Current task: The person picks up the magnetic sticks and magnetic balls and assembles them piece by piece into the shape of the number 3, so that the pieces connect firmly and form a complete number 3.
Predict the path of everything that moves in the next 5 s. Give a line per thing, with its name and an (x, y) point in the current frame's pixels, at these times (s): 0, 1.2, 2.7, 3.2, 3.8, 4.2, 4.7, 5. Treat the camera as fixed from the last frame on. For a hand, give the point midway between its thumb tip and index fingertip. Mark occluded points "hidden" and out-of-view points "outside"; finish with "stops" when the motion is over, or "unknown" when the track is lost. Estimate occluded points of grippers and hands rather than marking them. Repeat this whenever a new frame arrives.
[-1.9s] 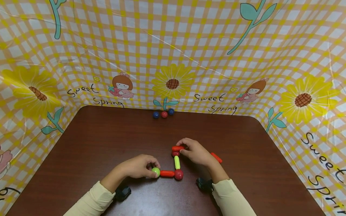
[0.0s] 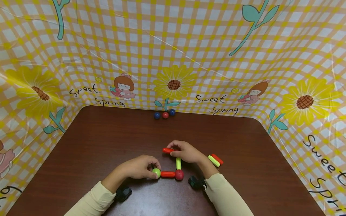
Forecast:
blue magnetic ball: (157, 116) (157, 116) (157, 115) (157, 115) (158, 118) (157, 125) (156, 132) (156, 143)
left hand: (169, 173) (169, 169) (167, 113) (168, 115) (169, 118) (167, 124) (167, 133) (166, 143)

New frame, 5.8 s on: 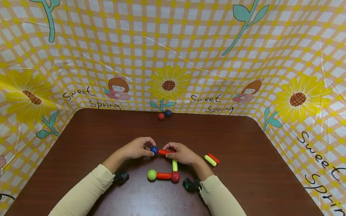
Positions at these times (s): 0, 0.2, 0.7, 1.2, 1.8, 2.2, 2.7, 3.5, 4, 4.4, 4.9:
yellow-green magnetic stick: (210, 160) (210, 160) (210, 160) (210, 160) (210, 160) (210, 160) (209, 160) (208, 161) (201, 152) (187, 146) (176, 142)
right hand: (174, 153) (174, 153) (174, 152) (176, 150) (201, 148) (213, 153) (216, 160) (216, 160) (209, 151) (195, 145) (186, 140)

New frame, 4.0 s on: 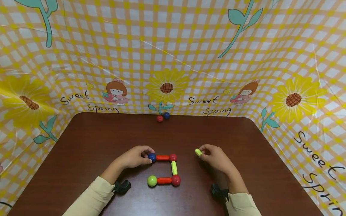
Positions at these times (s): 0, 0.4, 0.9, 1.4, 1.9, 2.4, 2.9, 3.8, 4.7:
yellow-green magnetic stick: (200, 154) (186, 148) (175, 145) (172, 146) stops
left hand: (163, 157) (163, 157) (163, 157) (163, 156) (163, 156) (164, 156) (164, 156) (163, 155) (166, 124)
right hand: (208, 153) (194, 147) (185, 142) (182, 145) stops

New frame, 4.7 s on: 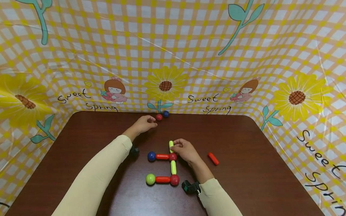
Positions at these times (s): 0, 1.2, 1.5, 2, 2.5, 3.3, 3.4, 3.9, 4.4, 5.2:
red magnetic ball: (159, 118) (159, 118) (162, 120) (164, 124) (167, 130) (171, 138) stops
left hand: (166, 123) (170, 117) (173, 120) (174, 123) (177, 129) (180, 135) (180, 135) (167, 148) (165, 154) (165, 155)

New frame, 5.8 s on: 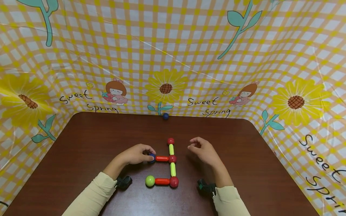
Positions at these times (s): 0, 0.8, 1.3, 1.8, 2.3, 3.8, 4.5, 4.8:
red magnetic stick: (212, 160) (211, 160) (211, 159) (204, 153) (187, 145) (163, 136) (162, 137) (162, 139)
right hand: (198, 144) (219, 158) (219, 160) (211, 153) (195, 145) (171, 137) (171, 138) (171, 140)

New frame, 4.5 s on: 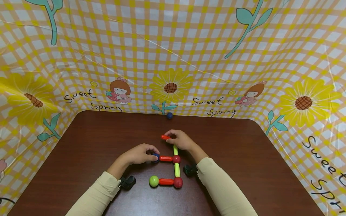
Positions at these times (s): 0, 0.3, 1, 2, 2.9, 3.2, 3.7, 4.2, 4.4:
blue magnetic ball: (170, 116) (170, 116) (170, 116) (170, 116) (170, 116) (170, 116) (167, 117) (166, 118) (164, 120)
left hand: (168, 156) (168, 156) (168, 156) (168, 152) (179, 119) (180, 117) (178, 118) (178, 119) (176, 121)

